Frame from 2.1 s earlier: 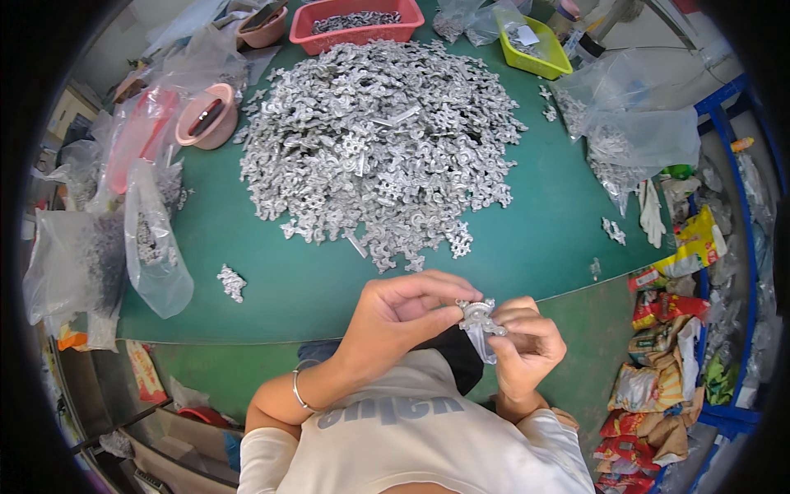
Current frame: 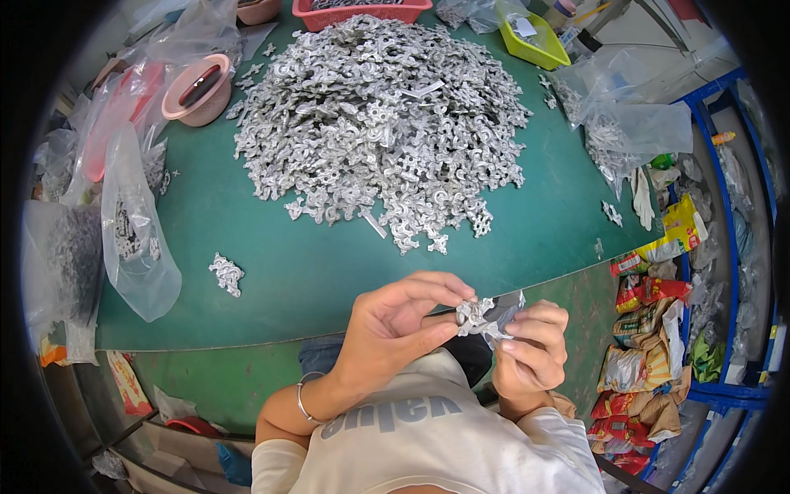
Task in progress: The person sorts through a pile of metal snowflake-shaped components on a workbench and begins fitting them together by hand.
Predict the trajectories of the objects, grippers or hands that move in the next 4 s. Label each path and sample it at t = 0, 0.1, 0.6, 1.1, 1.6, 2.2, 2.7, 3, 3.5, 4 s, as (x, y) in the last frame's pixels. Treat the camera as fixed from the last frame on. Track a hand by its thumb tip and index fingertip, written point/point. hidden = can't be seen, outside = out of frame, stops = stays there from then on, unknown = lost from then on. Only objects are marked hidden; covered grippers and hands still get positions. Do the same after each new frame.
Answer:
silver metal snowflake component: (476, 319) (476, 318) (471, 294) hidden hidden hidden hidden hidden hidden hidden
silver metal snowflake component: (479, 219) (479, 219) (479, 219) (479, 219) (486, 227) (343, 261) (128, 229) hidden hidden hidden
silver metal snowflake component: hidden hidden hidden hidden hidden hidden hidden hidden (432, 263) (440, 280)
right hand: (488, 337)/(497, 342) (488, 336)/(497, 341) (490, 297)/(492, 281) (478, 237)/(498, 219) (480, 239)/(497, 226) (459, 253)/(455, 243) (476, 240)/(461, 241) (503, 217)/(495, 210) (472, 225)/(440, 228) (451, 283)/(446, 261)

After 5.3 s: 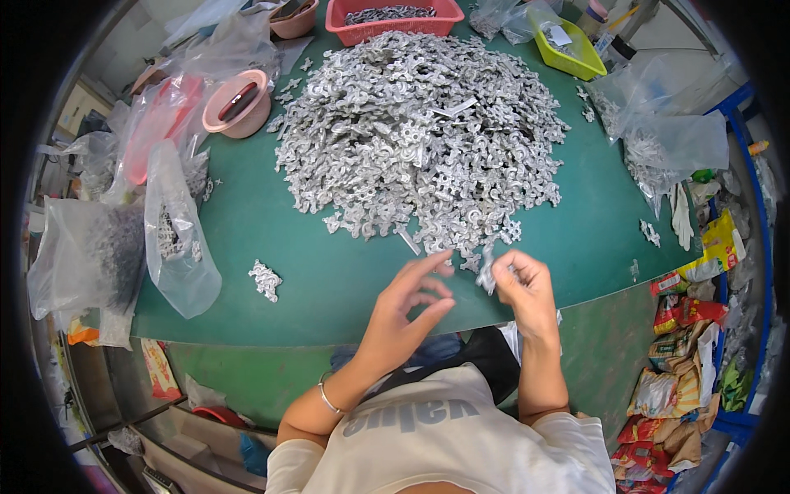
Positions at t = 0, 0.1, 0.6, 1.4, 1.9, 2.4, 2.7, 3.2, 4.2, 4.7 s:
silver metal snowflake component: (488, 272) (473, 294) (476, 299) (470, 311) (474, 315) (279, 269) stops
silver metal snowflake component: hidden hidden hidden hidden hidden hidden (497, 236) (451, 301) (455, 313) (458, 316)
left hand: (449, 303)/(451, 263) (456, 307)/(465, 266) (446, 305)/(451, 299) (446, 317)/(449, 299) (447, 332)/(450, 323) (289, 291)/(282, 282) (318, 294)/(311, 280) (452, 310)/(451, 275) (434, 323)/(446, 313) (435, 328)/(444, 325)
right hand: (495, 266)/(492, 276) (481, 285)/(478, 295) (492, 295)/(482, 294) (487, 311)/(485, 303) (483, 320)/(496, 298) (518, 250)/(526, 233) (488, 241)/(502, 234) (481, 258)/(482, 250) (476, 303)/(476, 301) (478, 298)/(480, 305)

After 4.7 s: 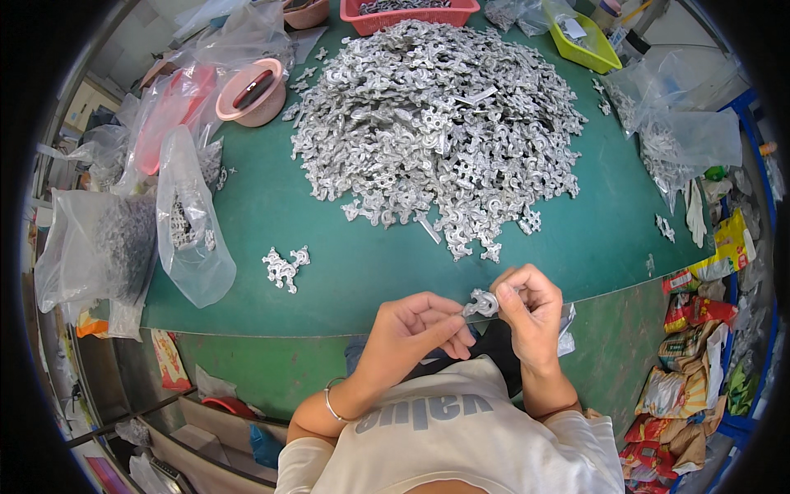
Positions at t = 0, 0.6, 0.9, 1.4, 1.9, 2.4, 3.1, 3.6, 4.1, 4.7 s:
silver metal snowflake component: (481, 304) (351, 259) (292, 277) (292, 277) (292, 277) hidden hidden hidden hidden hidden
silver metal snowflake component: (490, 251) (490, 251) (497, 247) (471, 309) (472, 314) (311, 276) stops
silver metal snowflake component: (458, 247) (458, 247) (458, 247) (458, 247) (458, 247) (460, 247) (472, 288) (479, 303) (493, 302) hidden
left hand: (455, 317)/(464, 314) (341, 280)/(349, 279) (304, 294)/(300, 291) (450, 317)/(457, 293) (452, 327)/(454, 306) (314, 290)/(301, 275) (459, 315)/(456, 290) (455, 324)/(460, 308) (466, 324)/(467, 305) (453, 292)/(453, 261)
right hand: (498, 287)/(500, 294) (507, 261)/(510, 248) (502, 258)/(511, 251) (485, 313)/(482, 308) (489, 307)/(483, 301) (470, 258)/(478, 249) (492, 289)/(484, 285) (496, 294)/(485, 285) (500, 295)/(492, 284) (592, 173)/(591, 165)

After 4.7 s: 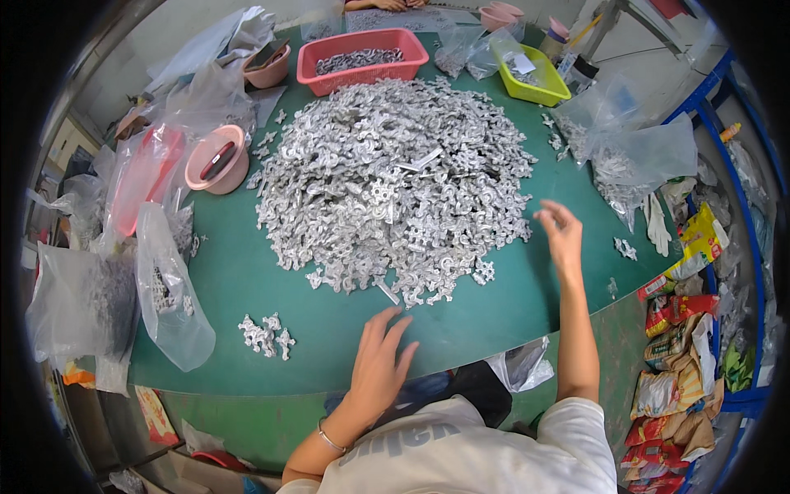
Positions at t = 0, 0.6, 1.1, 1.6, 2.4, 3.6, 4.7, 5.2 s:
silver metal snowflake component: hidden (466, 273) (437, 344) (432, 359) (435, 362) (267, 337) (267, 337) hidden
silver metal snowflake component: hidden hidden hidden hidden hidden (452, 310) (450, 357) (471, 363)
left hand: (415, 347)/(411, 319) (418, 338)/(418, 310) (426, 352)/(429, 328) (422, 357)/(427, 341) (421, 353)/(428, 353) (393, 351)/(383, 326) (427, 374)/(425, 350) (443, 368)/(452, 349)
right hand: (541, 214)/(541, 205) (473, 278)/(477, 271) (463, 334)/(461, 336) (464, 344)/(464, 349) (476, 342)/(462, 370) (464, 311)/(455, 313) (467, 351)/(470, 337) (482, 378)/(500, 360)

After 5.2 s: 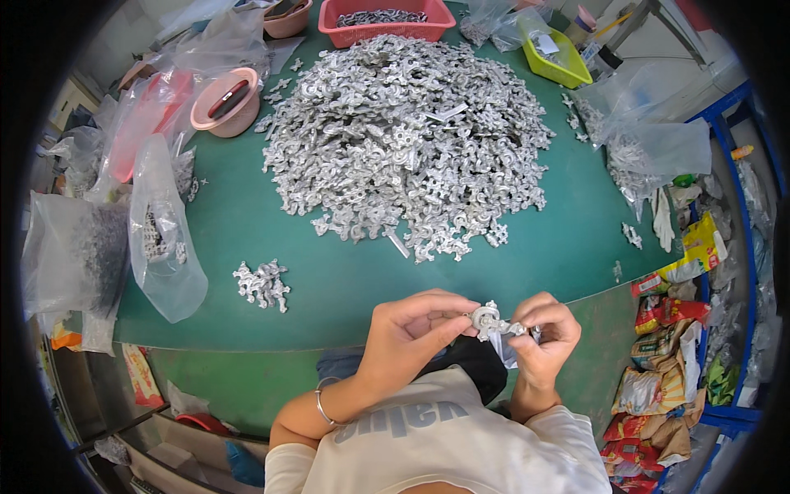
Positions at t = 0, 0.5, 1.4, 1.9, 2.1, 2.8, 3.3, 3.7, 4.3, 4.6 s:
silver metal snowflake component: (492, 321) (506, 341) (501, 347) (500, 348) (501, 347) (499, 344) (498, 345) (502, 324) (499, 328) (489, 336)
left hand: (463, 324)/(474, 305) (480, 328)/(495, 315) (482, 329)/(502, 317) (483, 332)/(499, 321) (483, 330)/(498, 319) (482, 327)/(496, 316) (481, 325)/(497, 315) (476, 316)/(478, 319) (470, 309)/(479, 305) (470, 320)/(482, 308)
right hand: (502, 339)/(522, 321) (504, 371)/(532, 350) (480, 384)/(518, 372) (480, 385)/(516, 373) (482, 384)/(517, 370) (482, 381)/(518, 369) (480, 381)/(513, 370) (526, 330)/(535, 326) (501, 345)/(521, 335) (472, 368)/(489, 366)

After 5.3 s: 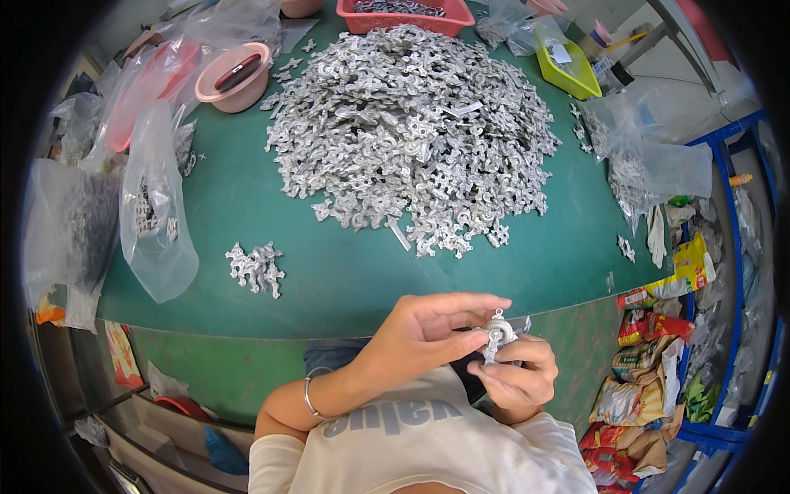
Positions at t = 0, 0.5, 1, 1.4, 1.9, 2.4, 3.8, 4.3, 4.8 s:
silver metal snowflake component: (497, 335) (489, 340) (492, 333) (493, 344) (507, 351) stops
left hand: (481, 336)/(500, 305) (478, 335)/(485, 280) (475, 356)/(482, 325) (476, 379)/(483, 341) (486, 391)/(498, 345) (485, 392)/(505, 326) (487, 404)/(494, 337) (487, 406)/(489, 338) (482, 399)/(492, 332)
right hand: (459, 374)/(487, 368) (509, 337)/(509, 318) (526, 324)/(515, 317) (525, 320)/(508, 323) (534, 323)/(516, 326) (541, 325)/(521, 330) (526, 324)/(508, 329) stops

